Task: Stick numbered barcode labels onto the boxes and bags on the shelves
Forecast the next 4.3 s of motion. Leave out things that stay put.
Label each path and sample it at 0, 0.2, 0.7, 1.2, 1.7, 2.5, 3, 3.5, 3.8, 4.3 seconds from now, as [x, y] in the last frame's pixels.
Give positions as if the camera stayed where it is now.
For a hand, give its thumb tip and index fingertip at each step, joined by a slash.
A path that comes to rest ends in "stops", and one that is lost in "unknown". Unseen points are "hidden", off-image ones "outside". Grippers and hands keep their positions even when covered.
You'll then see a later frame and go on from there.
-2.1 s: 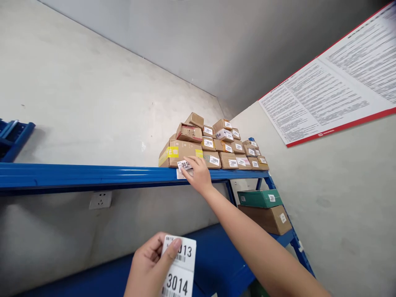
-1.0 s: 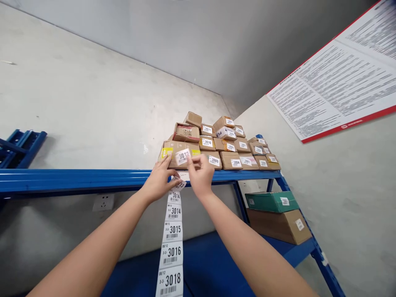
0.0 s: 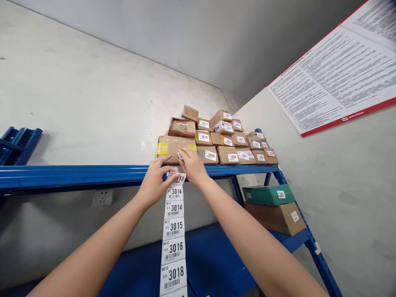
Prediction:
strip of numbered barcode labels: [174, 235] [173, 236] [179, 233] [184, 216] [168, 212] [182, 195] [182, 182] [176, 188] [176, 189] [183, 190]
barcode label 3013: [178, 178] [176, 180] [178, 171] [183, 128] [183, 130] stops
barcode label 3014: [175, 193] [174, 196] [179, 187] [182, 166] [169, 161] [187, 121] [188, 113] hidden hidden hidden
small brown cardboard box: [191, 114] [191, 114] [191, 114] [191, 114] [191, 114] [191, 114] [189, 113] [183, 109] [183, 108] [192, 110]
barcode label 3014: [174, 209] [173, 213] [179, 204] [183, 181] [169, 177] [182, 145] [176, 140] [176, 153] [177, 158] [180, 159]
barcode label 3016: [174, 249] [172, 256] [179, 249] [185, 217] [168, 212] [182, 167] [180, 162] [177, 182] [176, 187] [183, 187]
barcode label 3018: [174, 276] [172, 284] [179, 279] [186, 239] [167, 235] [182, 182] [181, 175] [176, 199] [174, 204] [183, 204]
barcode label 3019: hidden hidden hidden [187, 262] [167, 258] [183, 196] [183, 189] [175, 215] hidden hidden
left hand: [178, 175]/[177, 175] [177, 176]/[176, 178] [182, 173]/[180, 174] [181, 163]/[178, 172] [166, 159]/[167, 169] [179, 142]/[166, 150] [167, 130]/[162, 139] [169, 140]/[163, 139] [171, 142]/[165, 137] [172, 141]/[163, 138]
right hand: [181, 160]/[177, 152] [183, 165]/[179, 158] [182, 170]/[182, 168] [189, 125]/[187, 120] [177, 131]/[177, 133] [192, 120]/[191, 121] [190, 111]/[199, 100] [178, 110]/[187, 106] [179, 106]/[186, 105] [186, 110]/[198, 107]

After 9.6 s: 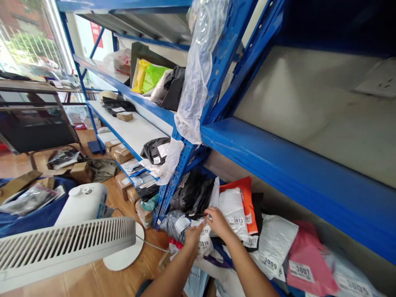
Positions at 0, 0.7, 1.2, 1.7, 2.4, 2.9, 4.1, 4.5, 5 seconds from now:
strip of numbered barcode labels: hidden [195, 232] [190, 232] [205, 240] [206, 240] [203, 240] [203, 234] [201, 238] [192, 232]
barcode label 3014: hidden [196, 224] [194, 220] [203, 227] [205, 224] [206, 225] [209, 227] stops
barcode label 3016: hidden hidden [188, 242] [204, 249] [206, 247] [201, 248] [203, 227] [203, 225] [202, 221]
right hand: [205, 217]/[202, 217] [203, 217]/[200, 215] [207, 211]/[202, 213] [204, 217]/[201, 216] [203, 214]/[200, 212] [205, 222]/[200, 214] [204, 212]/[202, 213] [206, 208]/[202, 209] [209, 204]/[200, 196]

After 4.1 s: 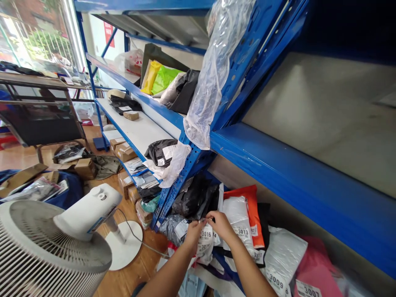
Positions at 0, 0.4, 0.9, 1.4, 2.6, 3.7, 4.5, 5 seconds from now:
strip of numbered barcode labels: [206, 243] [203, 246] [194, 240] [204, 229] [201, 225] [199, 235] [201, 225] [201, 232]
barcode label 3016: [206, 235] [206, 232] [205, 229] [205, 225] [202, 214] hidden hidden hidden
barcode label 3018: [205, 247] [201, 239] hidden hidden [201, 226] [200, 223] [202, 217] [201, 211]
barcode label 3019: hidden hidden hidden hidden [200, 236] [199, 235] [200, 228] [202, 220]
left hand: [206, 217]/[202, 228] [206, 216]/[203, 226] [196, 230]/[196, 232] [205, 222]/[206, 221] [197, 208]/[196, 210] [201, 213]/[197, 223] [199, 213]/[200, 216] [200, 206]/[200, 214]
right hand: [207, 218]/[205, 219] [209, 215]/[205, 215] [213, 211]/[204, 201] [212, 219]/[207, 223] [207, 209]/[204, 210] [204, 213]/[202, 215] [205, 208]/[202, 214] [205, 207]/[204, 206]

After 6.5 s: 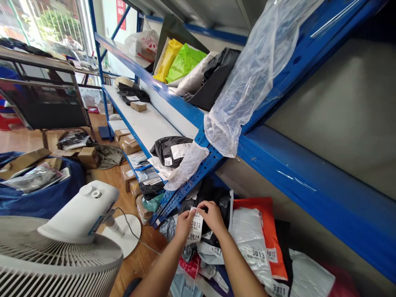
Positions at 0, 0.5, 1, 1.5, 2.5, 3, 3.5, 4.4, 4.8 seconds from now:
strip of numbered barcode labels: [195, 229] [195, 231] [196, 229] outside outside outside [206, 284] [208, 294] [208, 293]
left hand: [197, 209]/[196, 216] [198, 207]/[195, 217] [192, 218]/[191, 221] outside outside outside/[209, 296] [209, 277]/[208, 271] [211, 267]/[210, 270] [211, 269]/[210, 270]
right hand: [199, 208]/[198, 207] [200, 207]/[196, 208] [204, 212]/[206, 197] outside outside/[216, 288] [210, 273]/[213, 267] [210, 273]/[208, 269] [210, 265]/[212, 267] [211, 264]/[211, 264]

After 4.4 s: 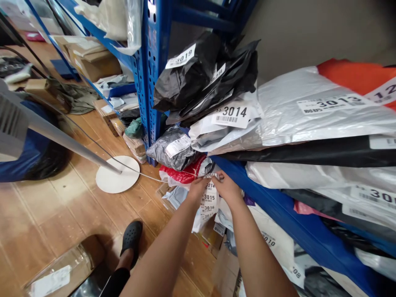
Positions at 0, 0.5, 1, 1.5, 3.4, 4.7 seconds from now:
strip of numbered barcode labels: [209, 200] [210, 200] [213, 202] [201, 214] [202, 199] [191, 197]
left hand: [214, 175]/[212, 180] [213, 177]/[212, 180] [211, 177]/[210, 186] [206, 196]/[198, 202] [201, 185]/[199, 188] [193, 180]/[188, 189]
right hand: [212, 176]/[215, 177] [213, 175]/[213, 175] [216, 176]/[214, 176] [217, 174]/[213, 169] [207, 172]/[204, 171] [196, 172]/[195, 174]

